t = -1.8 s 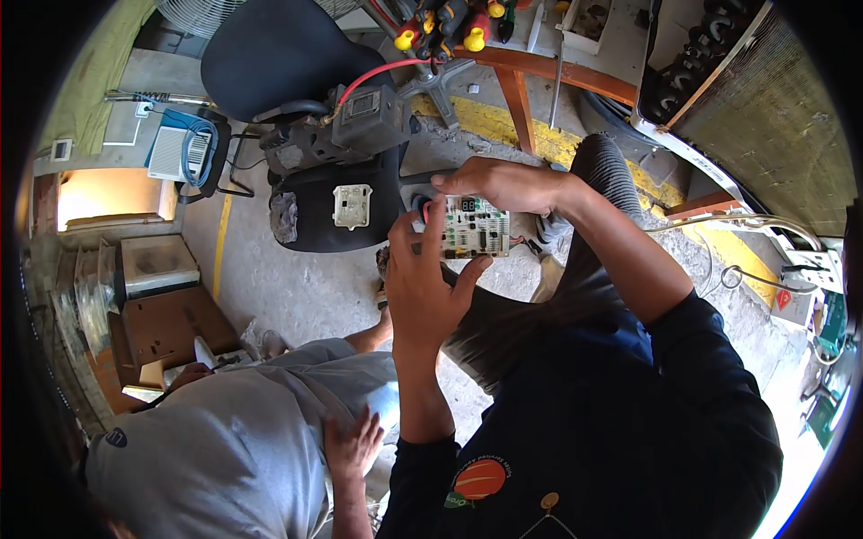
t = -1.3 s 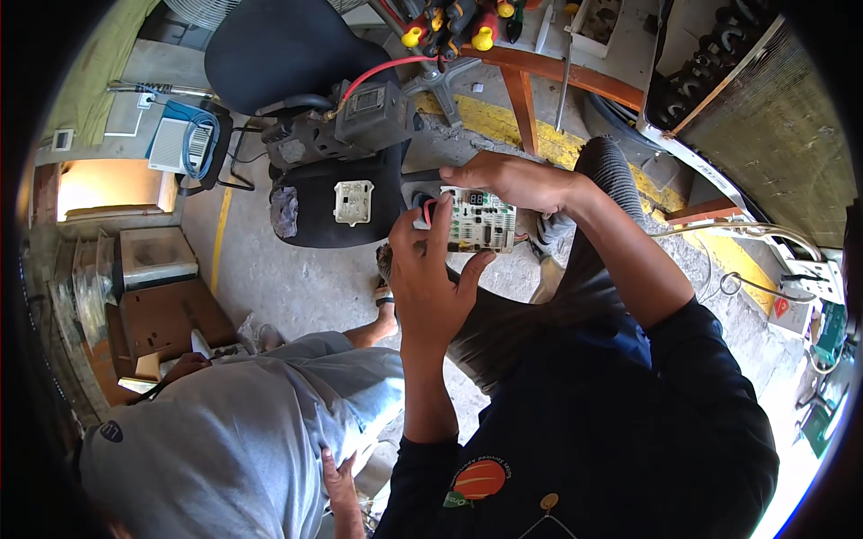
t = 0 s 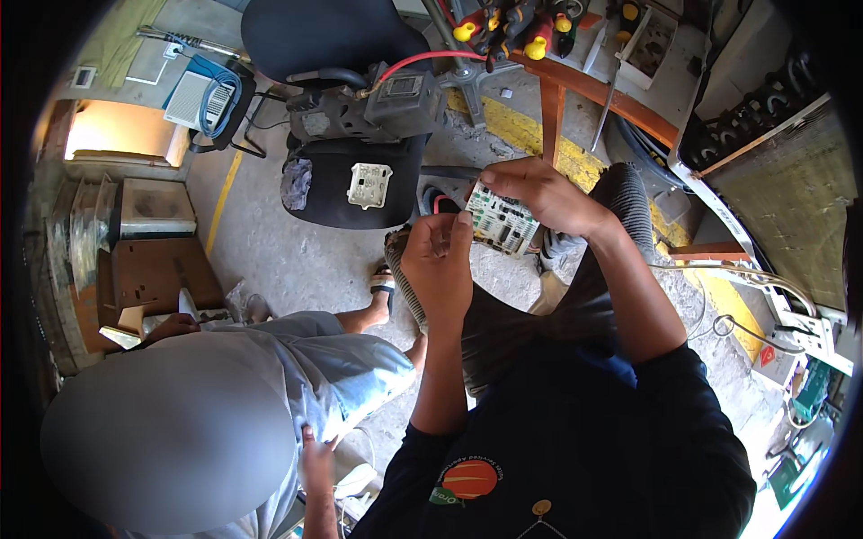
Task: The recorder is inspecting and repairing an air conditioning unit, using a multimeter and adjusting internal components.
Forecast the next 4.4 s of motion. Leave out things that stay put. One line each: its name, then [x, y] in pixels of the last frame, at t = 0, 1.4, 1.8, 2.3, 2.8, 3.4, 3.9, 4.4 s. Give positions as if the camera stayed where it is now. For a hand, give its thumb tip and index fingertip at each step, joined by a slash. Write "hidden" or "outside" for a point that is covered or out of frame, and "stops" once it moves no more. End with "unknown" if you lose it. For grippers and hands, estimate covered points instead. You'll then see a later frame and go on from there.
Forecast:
small circuit board: [502, 218] [317, 262] [83, 281] stops
left hand: [460, 221]/[457, 221] [427, 313]/[423, 274] [322, 254]/[258, 268] [435, 254]/[407, 234] [409, 165]/[406, 160] [282, 78]/[278, 88] [290, 71]/[290, 78] [282, 69]/[292, 68]
right hand: [488, 179]/[484, 194] [559, 368]/[539, 384] [518, 348]/[526, 352] [607, 300]/[597, 292] [609, 285]/[605, 278] [603, 279]/[600, 272] stops

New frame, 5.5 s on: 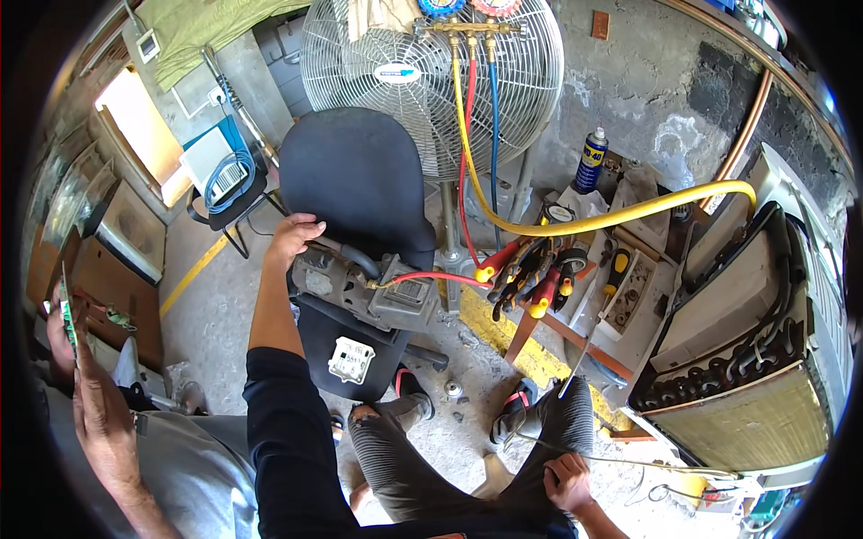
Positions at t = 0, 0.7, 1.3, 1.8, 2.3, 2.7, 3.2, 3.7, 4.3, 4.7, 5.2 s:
left hand: [322, 225]/[316, 222] [311, 215]/[326, 207] [382, 192]/[400, 189] [389, 197]/[408, 195] [378, 209]/[395, 207] [368, 197]/[383, 202] [391, 192]/[403, 202] [350, 215]/[357, 227] [315, 230]/[318, 243] [299, 247]/[305, 258] [394, 389]/[378, 383]

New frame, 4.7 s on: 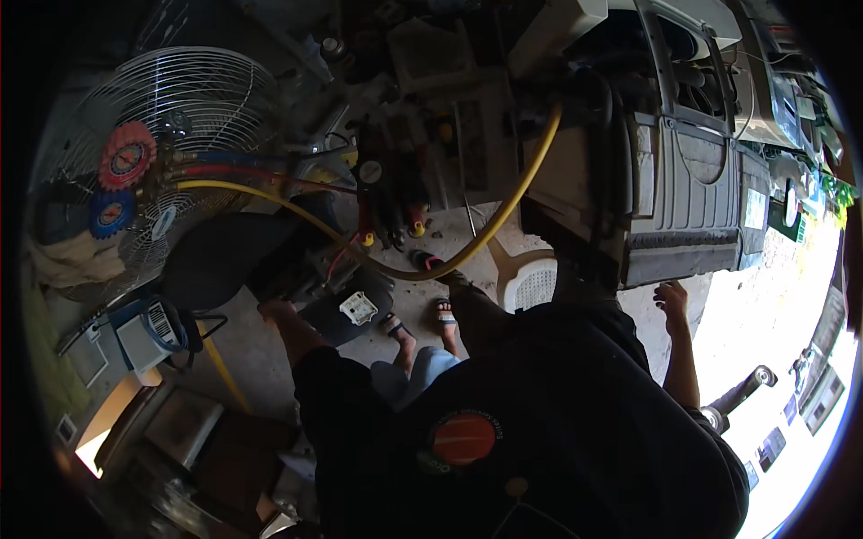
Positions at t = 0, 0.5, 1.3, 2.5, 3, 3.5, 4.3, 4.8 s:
left hand: [258, 305]/[266, 300] [392, 292]/[383, 299] [475, 242]/[477, 240] [529, 110]/[539, 123] [547, 105]/[562, 114] [544, 101]/[559, 116] [526, 98]/[522, 106] [535, 104]/[521, 108]
right hand: [675, 287]/[668, 283] [804, 250]/[789, 244] [722, 214]/[716, 208] [655, 233]/[655, 214] [665, 248]/[665, 232] [652, 244]/[653, 225] [613, 207]/[614, 196] [618, 203]/[619, 190]

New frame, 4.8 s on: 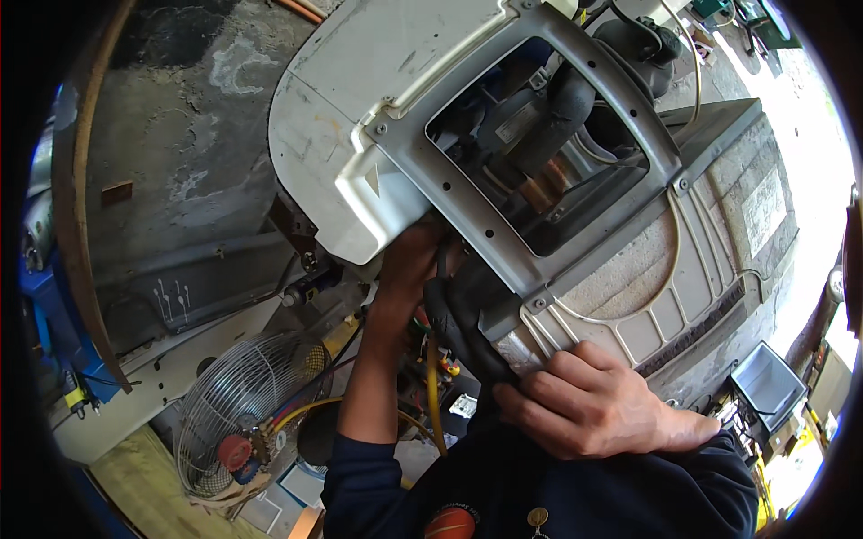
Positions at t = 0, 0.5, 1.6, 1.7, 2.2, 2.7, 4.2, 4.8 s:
window air conditioner unit: [553, 202] [553, 202] [553, 202] [553, 202] [553, 202] [588, 243] [500, 186] [538, 176]
left hand: [454, 245]/[451, 245] [456, 247]/[449, 237] [459, 414]/[460, 405] [500, 448]/[500, 450] [549, 411]/[537, 405] [558, 403]/[532, 390] [469, 407]/[447, 374] [515, 389]/[500, 357]
right hand: [523, 396]/[516, 389] [517, 399]/[506, 389] [566, 367]/[555, 357] [588, 366]/[581, 356] [684, 300]/[687, 286] [680, 301]/[683, 294] [608, 222]/[590, 214] [624, 188]/[602, 186]

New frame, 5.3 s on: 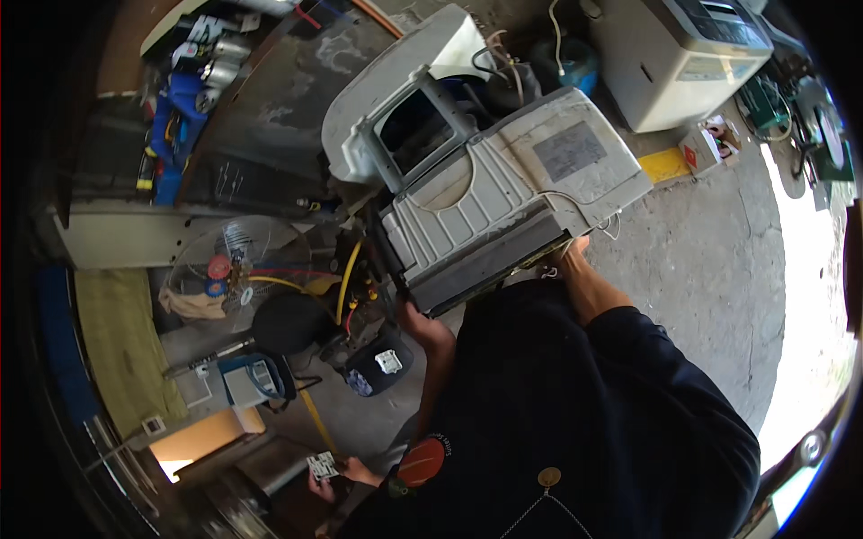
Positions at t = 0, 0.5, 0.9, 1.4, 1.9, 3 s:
window air conditioner unit: [479, 182] [467, 177] [474, 186] [430, 262] stops
left hand: [408, 301]/[407, 283] [413, 289]/[420, 280] [420, 282]/[423, 276] [409, 298]/[418, 290] [419, 306]/[405, 299] [450, 295]/[443, 292]
right hand: [554, 222]/[545, 221] [529, 232]/[521, 220] [584, 215]/[566, 205] [586, 244]/[582, 237] [550, 369]/[549, 368] [535, 351]/[531, 350]

